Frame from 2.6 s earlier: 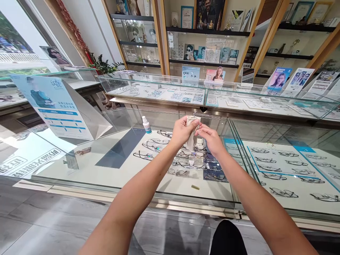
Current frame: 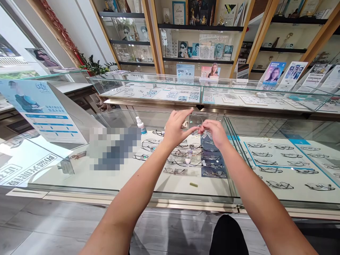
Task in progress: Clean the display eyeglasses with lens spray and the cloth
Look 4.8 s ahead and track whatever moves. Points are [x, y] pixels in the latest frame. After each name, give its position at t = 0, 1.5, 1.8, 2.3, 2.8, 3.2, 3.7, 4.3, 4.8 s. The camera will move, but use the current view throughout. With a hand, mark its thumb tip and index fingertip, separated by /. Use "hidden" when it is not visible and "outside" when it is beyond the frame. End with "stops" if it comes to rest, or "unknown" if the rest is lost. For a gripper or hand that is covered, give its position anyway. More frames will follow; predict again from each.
thin-framed eyeglasses with tag: [195, 123] [191, 114] stops
beige cleaning cloth: [185, 125] [175, 123] stops
left hand: [200, 128]/[195, 112] [190, 117]/[175, 109] [191, 118]/[177, 109] [191, 118]/[179, 107] [190, 118]/[177, 108] stops
right hand: [202, 124]/[202, 131] [199, 122]/[207, 109] stops

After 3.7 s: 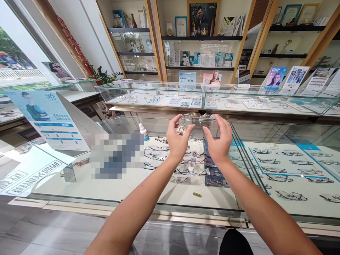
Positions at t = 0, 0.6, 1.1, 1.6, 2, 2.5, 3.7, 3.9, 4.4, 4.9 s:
right hand: [206, 127]/[213, 113] [206, 127]/[214, 113] [206, 127]/[212, 114] [206, 127]/[214, 113] [207, 127]/[215, 112] [206, 127]/[215, 111] [211, 124]/[211, 113] [213, 122]/[211, 115] [213, 120]/[209, 119] [213, 120]/[206, 119]

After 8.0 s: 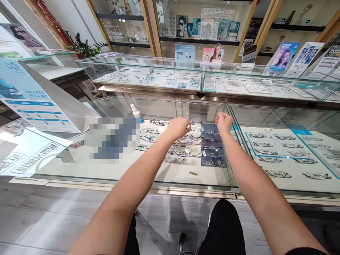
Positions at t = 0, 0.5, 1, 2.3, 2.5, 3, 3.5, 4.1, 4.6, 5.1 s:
thin-framed eyeglasses with tag: [219, 115] [219, 116] [218, 116] [194, 114] [194, 111] [195, 111] [196, 114] [197, 118] stops
beige cleaning cloth: [188, 127] [190, 126] [191, 125] [183, 115] [185, 115] [185, 116] [184, 117] [185, 120] [186, 121] [185, 124]
left hand: [186, 130]/[189, 131] [192, 127]/[192, 128] [194, 125]/[192, 127] [196, 113]/[194, 115] [198, 112]/[192, 116] [198, 114]/[192, 117] [198, 116]/[194, 119] [198, 120]/[195, 123] [197, 119]/[196, 122] [195, 119]/[195, 123]
right hand: [219, 115]/[217, 120] [217, 113]/[216, 119] [216, 113]/[214, 121] [196, 114]/[197, 117] [196, 114]/[197, 117] [198, 116]/[197, 119] [198, 118]/[198, 121] [198, 123]/[197, 126] [203, 121]/[201, 123] [214, 119]/[211, 120]

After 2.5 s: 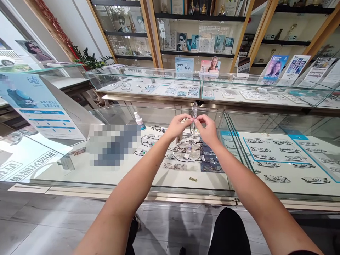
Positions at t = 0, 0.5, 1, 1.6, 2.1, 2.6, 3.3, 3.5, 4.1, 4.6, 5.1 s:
thin-framed eyeglasses with tag: [193, 118] [194, 118] [195, 120] [196, 124] [197, 122] [196, 122] [196, 118] [192, 117] [162, 114] [163, 115] [151, 114]
beige cleaning cloth: [184, 121] [183, 122] [178, 123] [181, 122] [183, 123] [183, 125] [179, 124] [168, 121] [119, 119] [127, 119] [116, 113]
left hand: [196, 118]/[191, 122] [197, 120]/[191, 123] [196, 121]/[193, 125] [196, 125]/[194, 128] [196, 124]/[195, 127] [194, 124]/[194, 129] [193, 123]/[193, 127] [189, 120]/[189, 124] [161, 115]/[163, 118] [162, 117]/[164, 120] [150, 106]/[155, 111]
right hand: [195, 120]/[195, 122] [196, 121]/[196, 125] [196, 124]/[197, 127] [197, 128]/[196, 131] [202, 126]/[200, 128] [212, 124]/[209, 125] [215, 121]/[210, 119] [219, 108]/[214, 107] [169, 117]/[170, 119] [170, 125]/[166, 115] [176, 123]/[176, 124]

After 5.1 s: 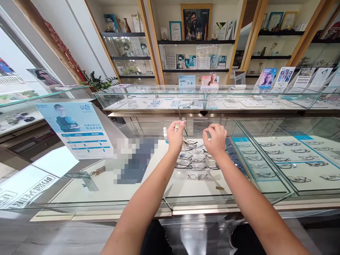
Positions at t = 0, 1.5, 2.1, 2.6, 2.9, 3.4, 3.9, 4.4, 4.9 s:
thin-framed eyeglasses with tag: [183, 126] [216, 123] [218, 122] [218, 122] [213, 121] [205, 125] [200, 128] [202, 128] [205, 127]
beige cleaning cloth: [176, 127] [148, 133] [156, 145] stops
small white lens spray bottle: [166, 135] [166, 135] [166, 135] [168, 134] [168, 128] [189, 131] [189, 132] [190, 132] [192, 134]
left hand: [184, 120]/[185, 124] [160, 122]/[157, 120] [172, 126]/[168, 124] [174, 136]/[167, 132] [176, 130]/[170, 128] [188, 122]/[193, 127] [191, 123]/[192, 134] [192, 123]/[192, 134] [195, 127]/[193, 136]
right hand: [205, 132]/[204, 134] [207, 129]/[204, 126] [210, 127]/[207, 126] [212, 126]/[209, 125] [211, 125]/[206, 128] [202, 129]/[198, 134] [199, 132]/[196, 139] [201, 130]/[197, 136] [206, 126]/[201, 130]

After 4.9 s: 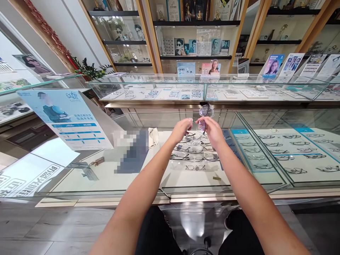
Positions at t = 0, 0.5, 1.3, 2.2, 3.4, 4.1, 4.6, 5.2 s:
thin-framed eyeglasses with tag: [203, 118] [218, 115] [240, 119] [242, 117] [208, 116] [201, 115] [184, 109] [189, 112]
beige cleaning cloth: [153, 137] [153, 137] [153, 137] hidden [202, 139] [197, 132] [180, 122] [182, 121]
small white lens spray bottle: [189, 125] [161, 119] [162, 121] stops
left hand: [192, 119]/[190, 128] [167, 121]/[164, 118] [164, 124]/[164, 121] unknown
right hand: [203, 117]/[198, 121] [221, 112]/[216, 115] [243, 118]/[241, 116] [245, 116]/[244, 114] [207, 117]/[201, 119] [202, 118]/[197, 118] [158, 194]/[173, 190] [187, 134]/[194, 144]

